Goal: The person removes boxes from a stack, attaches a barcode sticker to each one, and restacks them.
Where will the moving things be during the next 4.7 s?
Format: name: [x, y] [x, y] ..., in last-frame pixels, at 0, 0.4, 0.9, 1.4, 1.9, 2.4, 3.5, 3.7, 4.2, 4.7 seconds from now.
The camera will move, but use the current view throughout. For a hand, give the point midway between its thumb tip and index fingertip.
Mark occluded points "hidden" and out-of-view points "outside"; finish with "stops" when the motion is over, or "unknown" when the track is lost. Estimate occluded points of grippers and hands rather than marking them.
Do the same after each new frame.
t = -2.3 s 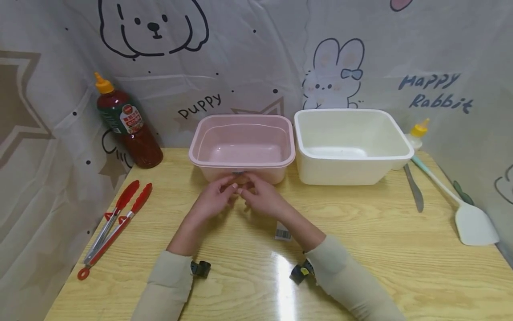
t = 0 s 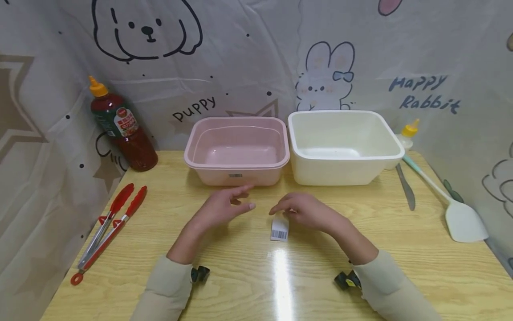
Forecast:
barcode sticker: [279, 235] [279, 235] [278, 236] [275, 221] [280, 189] [285, 187] [284, 189] [284, 189] [285, 190] [285, 198]
white sticker backing paper: [280, 229] [280, 229] [279, 232] [277, 220] [283, 194] [285, 195] [284, 196] [285, 196] [284, 197] [284, 205]
left hand: [255, 193] [255, 196] [254, 197] [255, 199] [262, 197] [275, 194] [279, 196] stops
right hand: [277, 213] [279, 220] [278, 224] [279, 218] [282, 195] [283, 192] [290, 189] [289, 189] [283, 192] [282, 197]

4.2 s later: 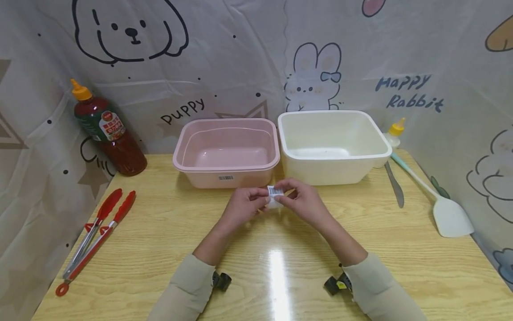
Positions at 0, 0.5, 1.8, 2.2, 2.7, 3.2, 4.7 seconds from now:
barcode sticker: [276, 191] [275, 199] [275, 196] [280, 191] [285, 189] [284, 188] [303, 182]
white sticker backing paper: [274, 198] [275, 206] [273, 206] [272, 205] [270, 210] [269, 216] [269, 216]
left hand: [270, 196] [271, 198] [268, 202] [266, 204] [264, 208] [264, 204] [292, 187]
right hand: [274, 193] [273, 198] [279, 195] [285, 189] [290, 185] [289, 185] [308, 182]

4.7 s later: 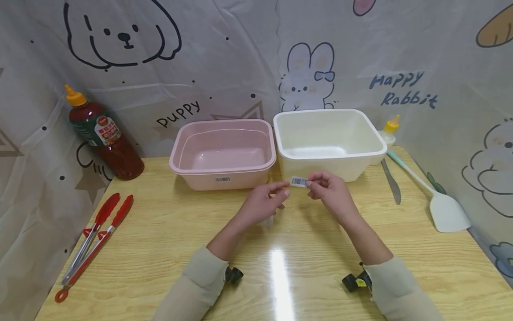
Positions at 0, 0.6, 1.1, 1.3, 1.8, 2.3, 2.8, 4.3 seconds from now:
left hand: [289, 187] [297, 183] [297, 183] [297, 184] [296, 184] [296, 183] [298, 183] [302, 182]

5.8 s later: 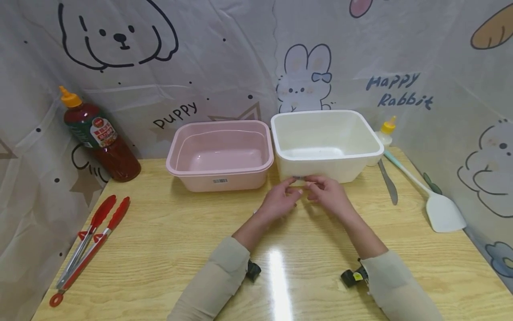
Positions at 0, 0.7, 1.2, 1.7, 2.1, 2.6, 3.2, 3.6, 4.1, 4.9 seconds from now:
left hand: [298, 182] [301, 182] [297, 183] [294, 183] [298, 181] [297, 182] [300, 181] [294, 182] [296, 180] [264, 185]
right hand: [304, 180] [301, 182] [300, 184] [302, 182] [300, 181] [299, 183] [299, 183] [303, 182] [299, 179] [319, 172]

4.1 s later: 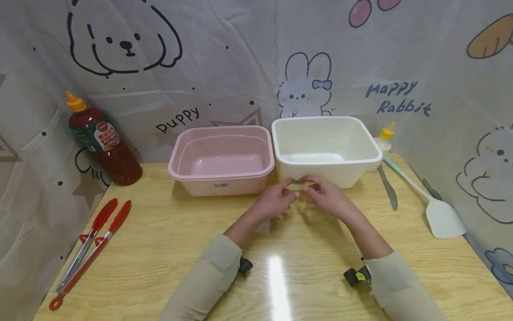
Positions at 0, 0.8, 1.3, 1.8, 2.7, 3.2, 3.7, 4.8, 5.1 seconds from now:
white plastic box: [325, 152] [325, 152] [325, 152] [325, 152] [324, 154] [324, 153] [324, 154] [331, 145] [335, 134]
barcode sticker: [298, 181] [298, 182] [298, 182] [298, 182] [298, 182] [298, 182] [298, 182] [301, 175] [302, 164]
left hand: [296, 185] [265, 189] [188, 168] [159, 159] [182, 156] stops
right hand: [299, 184] [320, 177] [365, 151] [381, 144] [367, 141] [360, 139] [359, 140] [376, 132] [376, 122]

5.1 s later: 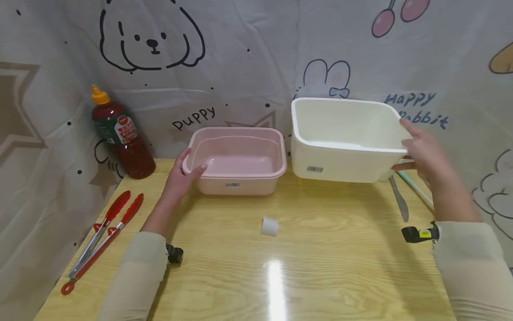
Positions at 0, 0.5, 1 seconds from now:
white plastic box: [350, 140] [339, 118] [295, 106]
barcode sticker: [315, 169] [302, 146] [259, 136]
right hand: [391, 130] [385, 109] [344, 97]

